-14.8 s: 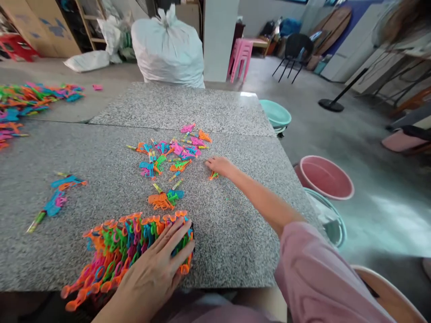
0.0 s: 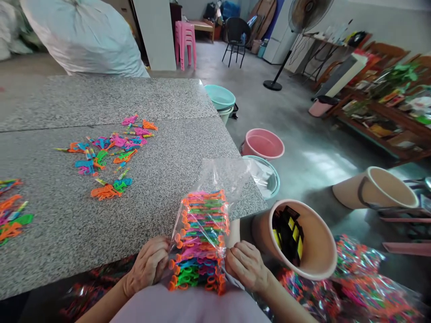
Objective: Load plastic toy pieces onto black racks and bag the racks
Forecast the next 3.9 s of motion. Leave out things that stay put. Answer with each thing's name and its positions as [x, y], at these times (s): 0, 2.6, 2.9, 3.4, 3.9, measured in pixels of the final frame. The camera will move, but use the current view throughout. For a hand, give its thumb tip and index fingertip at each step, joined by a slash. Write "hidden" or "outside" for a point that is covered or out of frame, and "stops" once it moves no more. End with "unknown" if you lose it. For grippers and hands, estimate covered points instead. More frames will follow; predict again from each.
black rack full of colorful toys: [201, 240] [400, 270] [426, 319] outside [381, 316]
left hand: [163, 256]/[169, 257] [428, 228]/[373, 204] outside/[419, 261] outside [246, 250]/[239, 244]
right hand: [225, 258]/[223, 263] outside outside [322, 307]/[315, 300] [345, 314]/[335, 303]

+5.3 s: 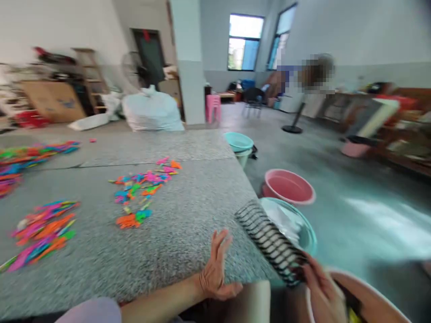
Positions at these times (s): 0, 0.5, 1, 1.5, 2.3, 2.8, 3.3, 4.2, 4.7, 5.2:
black plastic slotted rack: [271, 242] [158, 240] stops
heap of colorful plastic toys: [143, 187] [143, 187] [143, 187] [152, 200] [162, 203] [154, 201] [163, 192] stops
blue and green plastic toy: hidden hidden hidden hidden hidden hidden [189, 209] [207, 203] [165, 242] [156, 251]
left hand: [238, 291]/[229, 242] [138, 233]/[131, 215] [95, 210]/[96, 204] [138, 183]/[135, 178] [180, 176]/[180, 170] [133, 232]/[118, 219] unknown
right hand: [306, 276]/[303, 260] [212, 204]/[216, 196] [215, 207]/[218, 197] [215, 206]/[218, 199] [213, 207]/[216, 199] [209, 203]/[212, 197] [193, 218]/[193, 218] [213, 206]/[209, 206] [156, 256]/[160, 256] [153, 263]/[153, 256]

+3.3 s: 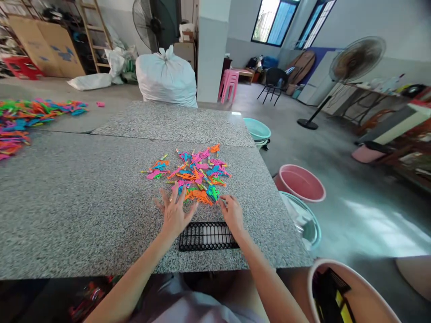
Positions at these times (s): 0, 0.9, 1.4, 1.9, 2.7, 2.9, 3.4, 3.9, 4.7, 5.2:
blue and green plastic toy: [213, 193] [234, 189] [192, 221] [182, 228] [169, 234] [169, 235] [170, 236] [170, 238] [172, 232] [171, 233]
orange plastic toy: [198, 196] [198, 196] [198, 196] [198, 196] [201, 188] [206, 194] [178, 217] [172, 217] stops
orange and green plastic toy: hidden [216, 181] [216, 181] [216, 181] [216, 181] [216, 181] [216, 181] [216, 181] [230, 189] [187, 225]
right hand: [218, 202]/[216, 201] [239, 193]/[234, 193] [183, 233]/[187, 233] [179, 238]/[179, 232] [205, 194]/[204, 196] [197, 206]/[202, 205] [172, 223]/[171, 218] [177, 221]/[173, 218] [228, 195]/[231, 197] [179, 242]/[184, 243]

